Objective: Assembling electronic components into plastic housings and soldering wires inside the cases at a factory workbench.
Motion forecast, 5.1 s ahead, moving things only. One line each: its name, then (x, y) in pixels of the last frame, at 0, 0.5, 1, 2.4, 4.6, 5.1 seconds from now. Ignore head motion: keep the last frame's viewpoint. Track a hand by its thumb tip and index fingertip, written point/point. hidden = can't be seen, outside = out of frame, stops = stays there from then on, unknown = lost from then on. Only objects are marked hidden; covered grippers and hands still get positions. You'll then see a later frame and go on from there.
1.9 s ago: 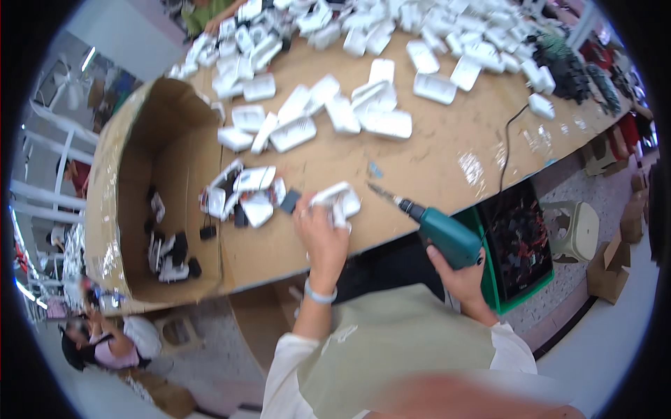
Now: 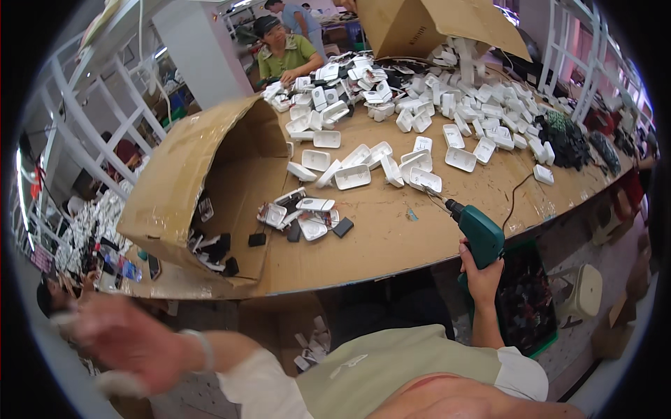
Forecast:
teal soldering gun: (479, 233) (483, 235) (553, 241) (559, 255) (569, 267) (553, 246)
heap of white plastic housings: (472, 107) (472, 107) (472, 107) (472, 107) (451, 148) (402, 151)
right hand: (460, 244)/(461, 241) (462, 248)/(463, 243) (532, 242)/(533, 239) (542, 255)/(541, 248) (553, 264)/(556, 258) (534, 247)/(534, 239)

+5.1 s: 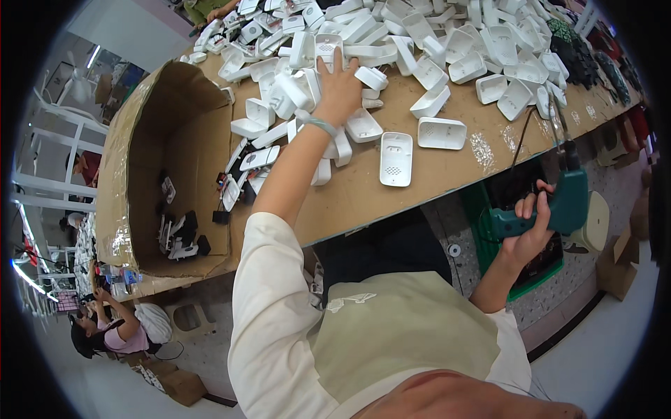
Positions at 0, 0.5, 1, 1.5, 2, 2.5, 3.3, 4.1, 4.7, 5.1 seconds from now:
teal soldering gun: (568, 199) (544, 181) (527, 167) (517, 157) (518, 164) (474, 192) (476, 217) (445, 226) (436, 220) (435, 219)
heap of white plastic housings: (362, 63) (398, 94) stops
white plastic housing: (395, 159) (395, 159) (362, 179) (354, 177) (354, 177) (354, 177) (375, 172) stops
white cover with circuit board and wires: (231, 194) (231, 194) (231, 194) (231, 194) (226, 188) hidden hidden hidden (338, 226) (338, 226)
left hand: (354, 96)/(354, 81) (405, 191)/(399, 163) (351, 221)/(357, 209) (212, 195)/(202, 203) (207, 182)/(205, 176) (343, 199)/(337, 193) (370, 183)/(364, 184) (364, 189)/(363, 184) (366, 183)/(364, 179) (364, 183)/(364, 182)
right hand: (544, 193)/(545, 182) (517, 182)/(518, 170) (498, 176)/(500, 163) (485, 169)/(486, 157) (486, 177)/(487, 162) (443, 209)/(450, 185) (449, 231)/(458, 209) (435, 236)/(442, 227) (430, 230)/(436, 219) (432, 231)/(436, 221)

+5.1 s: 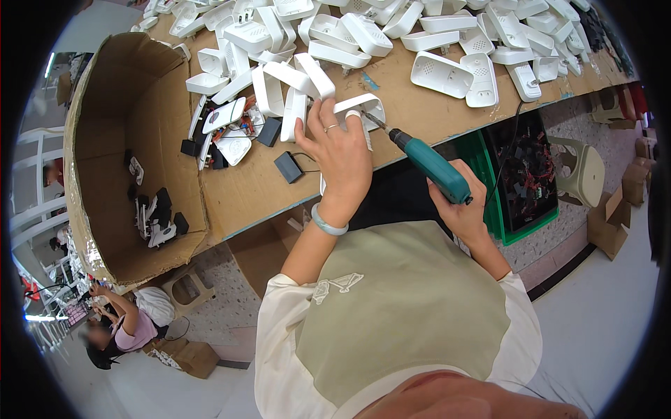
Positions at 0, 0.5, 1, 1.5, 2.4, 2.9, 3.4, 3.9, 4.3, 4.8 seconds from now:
teal soldering gun: (436, 169) (436, 168) (456, 177) (470, 178) (450, 180) (440, 171) (436, 167) (433, 166) (433, 166) (452, 174)
left hand: (350, 129)/(351, 128) (351, 130)/(351, 129) (350, 131)/(349, 130) (310, 193)/(320, 177) (348, 129)/(346, 120) (353, 122)/(349, 114) stops
right hand: (433, 182)/(438, 172) (434, 182)/(438, 170) (442, 188)/(449, 178) (450, 189)/(457, 182) (437, 190)/(443, 180) (431, 181)/(439, 170) (428, 179)/(436, 166) (430, 180)/(436, 170) (431, 181)/(437, 169) (440, 185)/(448, 173)

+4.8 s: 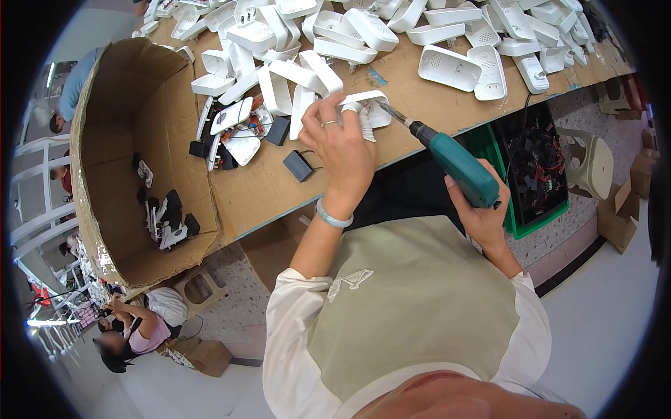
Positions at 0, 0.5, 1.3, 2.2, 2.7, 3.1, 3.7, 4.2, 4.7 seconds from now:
teal soldering gun: (462, 169) (498, 157) (468, 147) (483, 117) (469, 125) (479, 138) (474, 137) stops
white plastic housing: (362, 109) (350, 152) hidden hidden hidden hidden hidden hidden hidden
white cover with circuit board and wires: (145, 173) (145, 173) (145, 173) (160, 154) (228, 188) (257, 179) (258, 180) (266, 177) (267, 177)
white plastic housing: (301, 109) (301, 109) (301, 109) (301, 109) (301, 109) (301, 109) (326, 131) stops
left hand: (359, 119)/(354, 108) (350, 163)/(334, 154) (321, 244)/(320, 244) (163, 159)/(156, 171) (234, 176)/(226, 186) (281, 178)/(258, 180) (328, 176)/(320, 165) (236, 173)/(227, 181) (241, 174)/(231, 180)
right hand: (450, 180)/(458, 167) (473, 168)/(479, 152) (449, 164)/(453, 143) (453, 127)/(455, 111) (442, 143)/(446, 123) (450, 154)/(455, 131) (447, 155)/(451, 134) stops

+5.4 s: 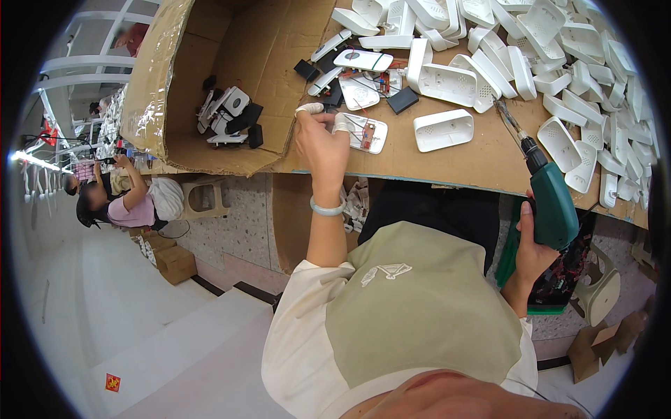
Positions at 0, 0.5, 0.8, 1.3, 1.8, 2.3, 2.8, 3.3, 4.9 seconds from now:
teal soldering gun: (554, 203) (554, 204) (554, 204) (554, 202) (552, 203) (523, 219) (512, 207) (520, 207) (506, 195)
white cover with circuit board and wires: (359, 133) (357, 133) (354, 142) (354, 138) (356, 139) (378, 146) (386, 150) (392, 163) (393, 161)
left hand: (342, 117)/(321, 113) (344, 130)/(320, 120) (339, 129)/(318, 120) (348, 129)/(320, 118) (367, 134)/(351, 125) (399, 157)/(397, 140) (432, 151)/(434, 142) (449, 144)/(446, 138) (443, 136)/(441, 130)
right hand: (525, 203)/(538, 189) (526, 203)/(539, 188) (526, 203)/(539, 189) (527, 203)/(540, 189) (524, 205)/(538, 190) (506, 222)/(516, 215) (498, 213)/(507, 205) (505, 211)/(514, 202) (500, 205)/(510, 196)

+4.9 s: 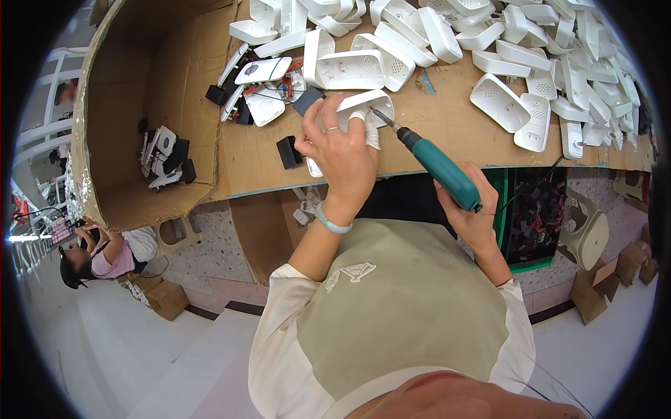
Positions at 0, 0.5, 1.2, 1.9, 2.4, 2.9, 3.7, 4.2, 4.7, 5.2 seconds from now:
teal soldering gun: (446, 173) (474, 187) (477, 190) (476, 191) (455, 176) (450, 169) (454, 174) (449, 171) (450, 171) (486, 183)
white cover with circuit board and wires: (315, 166) (315, 166) (346, 154) (339, 154) (317, 165) stops
left hand: (365, 125)/(359, 120) (364, 126)/(358, 123) (353, 153)/(326, 130) (352, 141)/(353, 117) (365, 123)/(360, 117) stops
right hand: (442, 184)/(450, 174) (452, 196)/(461, 183) (456, 198)/(465, 189) (454, 197)/(464, 187) (442, 185)/(451, 175) (440, 181)/(449, 173) (446, 185)/(454, 172) (444, 187)/(451, 174) (445, 187)/(452, 174) (460, 189)/(469, 180)

